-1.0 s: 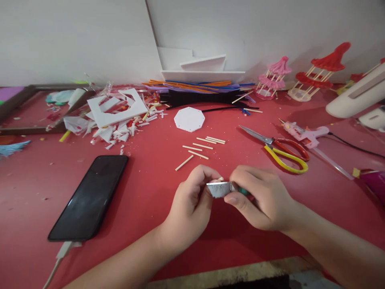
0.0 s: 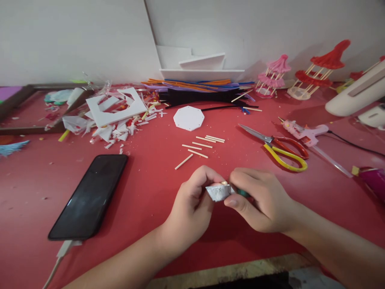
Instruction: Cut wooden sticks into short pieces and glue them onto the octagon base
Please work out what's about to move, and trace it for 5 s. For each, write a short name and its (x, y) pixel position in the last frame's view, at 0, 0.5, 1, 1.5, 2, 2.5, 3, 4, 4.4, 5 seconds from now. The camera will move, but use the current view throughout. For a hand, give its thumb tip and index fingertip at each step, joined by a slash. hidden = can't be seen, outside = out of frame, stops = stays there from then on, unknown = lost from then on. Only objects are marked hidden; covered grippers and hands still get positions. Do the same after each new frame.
green-handled utility knife: (230, 189) (251, 149) (228, 188) (230, 187) (230, 188) (230, 189) (231, 188) (229, 189) (238, 170) (223, 185)
short wooden stick: (224, 183) (229, 210) (222, 180) (223, 181) (223, 181) (223, 181) (224, 181) (221, 183) (213, 179) (216, 177)
left hand: (213, 190)/(222, 192) (225, 202)/(226, 216) (210, 190)/(220, 187) (208, 189)/(220, 187) (211, 190)/(221, 188) (213, 189)/(223, 189) (213, 189)/(222, 189) (213, 193)/(217, 193) (212, 179)/(210, 191) (211, 183)/(217, 185)
right hand: (224, 200)/(246, 199) (243, 160)/(260, 175) (223, 197)/(242, 198) (224, 196)/(241, 198) (224, 197)/(243, 198) (225, 197)/(246, 198) (225, 197)/(245, 198) (221, 199)/(243, 199) (237, 172)/(247, 178) (220, 194)/(222, 185)

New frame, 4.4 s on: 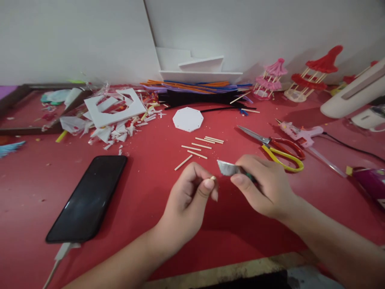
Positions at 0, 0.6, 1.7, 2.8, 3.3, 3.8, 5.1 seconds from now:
green-handled utility knife: (237, 170) (223, 185) (227, 187) stops
short wooden stick: (213, 179) (216, 177) (222, 182) stops
left hand: (213, 179)/(211, 191) (211, 184)/(217, 185) (215, 188)/(221, 190) (214, 189)/(221, 191) (214, 193)/(223, 195) (219, 190)/(220, 196) (212, 191)/(222, 193)
right hand: (236, 172)/(246, 178) (220, 194)/(222, 186) (225, 195)/(231, 193) (225, 196)/(229, 194) (226, 200)/(235, 201) (226, 200)/(243, 199) (223, 199)/(239, 200)

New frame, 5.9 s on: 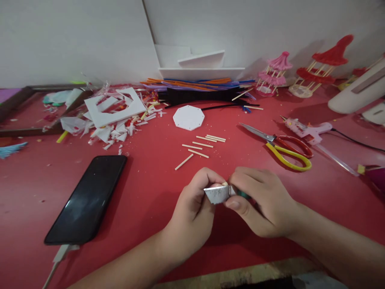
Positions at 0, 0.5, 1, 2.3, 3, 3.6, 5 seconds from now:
green-handled utility knife: (229, 191) (231, 193) (248, 157) (230, 191) (230, 191) (231, 197) (231, 193)
short wooden stick: (224, 184) (226, 186) (214, 188) (224, 184) (224, 183) (224, 191) (224, 185)
left hand: (212, 194)/(224, 194) (218, 189)/(222, 199) (208, 189)/(214, 203) (209, 192)/(222, 195) (207, 193)/(221, 193) (212, 196)/(222, 203) (209, 194)/(224, 194)
right hand: (225, 202)/(243, 200) (227, 205)/(245, 202) (246, 160)/(256, 173) (226, 200)/(243, 201) (227, 200)/(244, 201) (228, 206)/(244, 205) (227, 204)/(245, 201)

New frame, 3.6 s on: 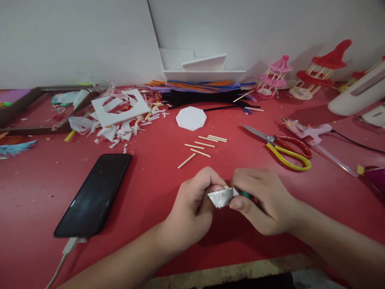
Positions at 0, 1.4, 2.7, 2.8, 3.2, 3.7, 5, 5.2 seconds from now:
green-handled utility knife: (232, 193) (232, 190) (231, 188) (230, 188) (231, 192) (232, 194) (238, 167) (249, 172)
short wooden stick: (226, 188) (225, 183) (219, 180) (222, 182) (225, 185) (227, 187) (237, 220) (223, 191)
left hand: (213, 193)/(224, 199) (211, 191)/(226, 190) (204, 190)/(216, 186) (205, 195)/(220, 189) (213, 198)/(224, 192) (215, 198)/(224, 193) (226, 213)/(234, 223) (216, 190)/(221, 200)
right hand: (229, 202)/(245, 202) (228, 200)/(245, 198) (226, 197)/(241, 197) (226, 198)/(242, 198) (226, 203)/(243, 201) (227, 205)/(244, 202) (240, 175)/(255, 184) (251, 174)/(257, 184)

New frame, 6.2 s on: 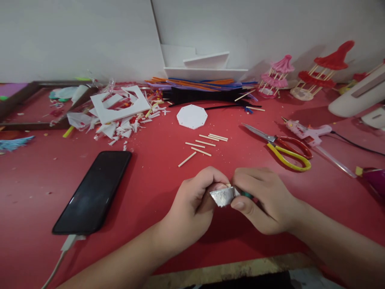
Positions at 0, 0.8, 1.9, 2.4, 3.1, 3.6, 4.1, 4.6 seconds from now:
green-handled utility knife: (234, 193) (233, 192) (235, 190) (242, 160) (234, 189) (234, 190) stops
short wooden stick: (229, 185) (227, 180) (228, 183) (235, 206) (227, 182) (228, 183) stops
left hand: (218, 188)/(227, 195) (223, 180)/(229, 187) (217, 186)/(227, 189) (227, 195)/(233, 210) (214, 187)/(228, 186) (216, 188)/(228, 187) (221, 183)/(229, 190) (225, 182)/(229, 196)
right hand: (229, 204)/(244, 202) (229, 202)/(242, 202) (231, 200)/(247, 200) (240, 169)/(254, 180) (232, 197)/(249, 199) (231, 198)/(248, 200) (232, 200)/(247, 203) (230, 203)/(248, 204)

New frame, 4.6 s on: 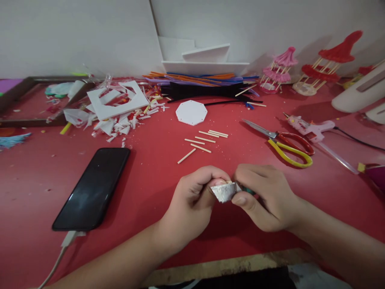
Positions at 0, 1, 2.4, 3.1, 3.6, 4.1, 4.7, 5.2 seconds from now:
green-handled utility knife: (235, 189) (236, 189) (243, 164) (236, 185) (236, 187) (236, 189) (233, 186) (234, 182)
short wooden stick: (229, 181) (229, 181) (240, 207) (228, 179) (228, 181) (228, 183) (225, 179) (224, 176)
left hand: (225, 179)/(228, 192) (224, 180)/(230, 189) (230, 191)/(235, 209) (216, 185)/(229, 183) (216, 185)/(228, 183) (218, 188)/(226, 185) (216, 184)/(222, 185) (215, 181)/(221, 183)
right hand: (229, 200)/(247, 201) (232, 199)/(249, 200) (241, 173)/(250, 181) (232, 196)/(246, 196) (232, 197)/(249, 196) (232, 199)/(247, 198) (229, 193)/(244, 196) (227, 194)/(243, 193)

